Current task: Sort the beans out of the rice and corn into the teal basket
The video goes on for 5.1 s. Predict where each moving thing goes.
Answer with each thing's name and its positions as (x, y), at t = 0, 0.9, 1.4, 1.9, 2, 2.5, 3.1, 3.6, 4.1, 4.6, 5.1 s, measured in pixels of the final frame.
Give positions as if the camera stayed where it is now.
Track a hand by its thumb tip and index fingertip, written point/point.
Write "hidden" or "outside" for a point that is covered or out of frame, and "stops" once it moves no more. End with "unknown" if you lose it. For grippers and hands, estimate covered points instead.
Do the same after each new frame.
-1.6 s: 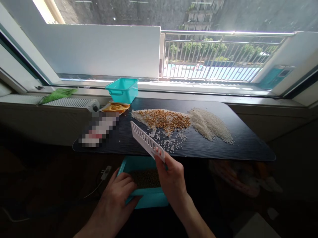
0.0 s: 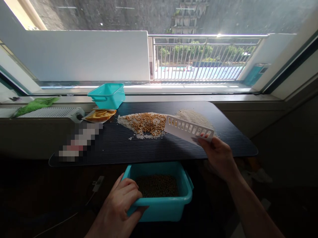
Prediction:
white slotted plastic divider: (188, 130) (184, 156) (177, 131) (177, 133) (181, 133) (183, 135) (175, 139) (180, 140) (177, 128) (175, 136) (187, 143)
right hand: (198, 138)/(196, 137) (197, 158)/(194, 155) (187, 137)/(185, 135) (187, 139)/(186, 137) (190, 140)/(189, 137) (191, 142)/(191, 138) (185, 145)/(183, 142) (190, 146)/(189, 144) (186, 134)/(185, 132) (186, 142)/(185, 140) (198, 149)/(196, 145)

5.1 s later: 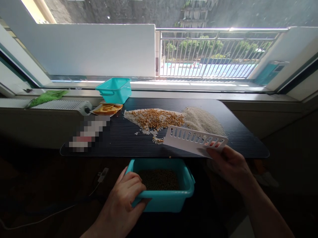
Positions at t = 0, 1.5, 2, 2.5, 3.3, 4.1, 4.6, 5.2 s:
white slotted plastic divider: (195, 141) (185, 134) (187, 140) (189, 144) (179, 139) (191, 145) (193, 127) (175, 123)
left hand: (145, 191)/(145, 199) (143, 191)/(143, 198) (143, 190)/(143, 197) (142, 191)/(142, 199) (139, 191)/(140, 198) (140, 190)/(141, 197) (139, 191)/(141, 197) (138, 189)/(140, 197)
right hand: (206, 148)/(203, 144) (197, 141)/(194, 138) (200, 145)/(197, 142) (202, 149)/(199, 145) (190, 143)/(188, 140) (204, 152)/(199, 146) (203, 134)/(202, 131) (183, 128)/(182, 128)

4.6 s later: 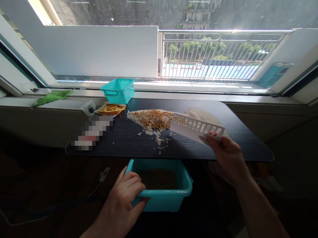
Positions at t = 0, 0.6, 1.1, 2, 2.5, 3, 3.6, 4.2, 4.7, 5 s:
white slotted plastic divider: (196, 128) (178, 124) (177, 133) (201, 147) hidden hidden (183, 150) (190, 137) (191, 141) (193, 140)
right hand: (207, 136)/(205, 133) (187, 129)/(185, 130) (187, 137)/(184, 135) (214, 153)/(213, 150) unknown

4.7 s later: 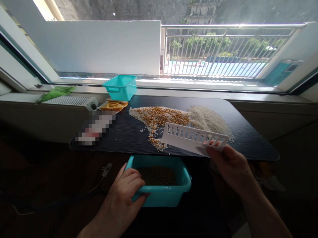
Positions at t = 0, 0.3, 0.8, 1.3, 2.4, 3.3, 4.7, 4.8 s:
white slotted plastic divider: (194, 139) (196, 138) (196, 140) (195, 140) (191, 143) (192, 145) (182, 150) (181, 152)
right hand: (206, 147)/(203, 144) (208, 145)/(206, 141) (208, 145)/(206, 142) (207, 146)/(204, 142) (204, 146)/(201, 143) (205, 151)/(203, 146) (195, 161)/(191, 155) (195, 161)/(191, 155)

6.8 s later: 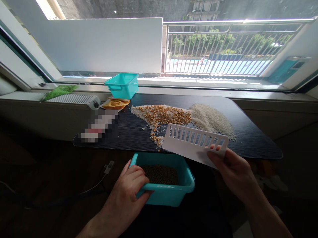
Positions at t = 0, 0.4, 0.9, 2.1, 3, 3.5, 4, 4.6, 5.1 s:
white slotted plastic divider: (195, 144) (184, 142) (190, 144) (186, 142) (172, 142) (193, 133) (194, 136) (194, 140) (191, 138)
teal basket with beans: (161, 178) (161, 178) (160, 177) (158, 177) (150, 175) (158, 178) stops
left hand: (145, 183)/(148, 191) (145, 182)/(147, 190) (144, 181)/(146, 189) (144, 181)/(144, 189) (136, 181)/(138, 188) (142, 183)/(144, 190) stops
right hand: (207, 152)/(204, 147) (197, 151)/(194, 146) (201, 152)/(199, 148) (197, 150)/(195, 145) (186, 147)/(183, 144) (202, 139)/(202, 136) (205, 142)/(204, 138) (205, 148)/(203, 142) (202, 147)/(200, 141)

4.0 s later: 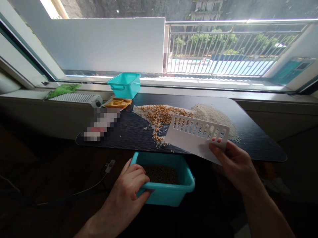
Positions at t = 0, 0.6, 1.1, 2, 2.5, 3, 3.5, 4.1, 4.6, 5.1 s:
white slotted plastic divider: (196, 137) (196, 140) (194, 139) (192, 135) (192, 137) (189, 141) (186, 139) (184, 141) (182, 146) (183, 145)
right hand: (208, 143)/(206, 139) (208, 149)/(206, 143) (205, 148)/(202, 142) (203, 141)/(202, 138) (203, 144)/(203, 140) (201, 146)/(200, 143) (197, 145)/(195, 141) (197, 148)/(193, 144) (196, 154)/(193, 149) (196, 153)/(194, 148)

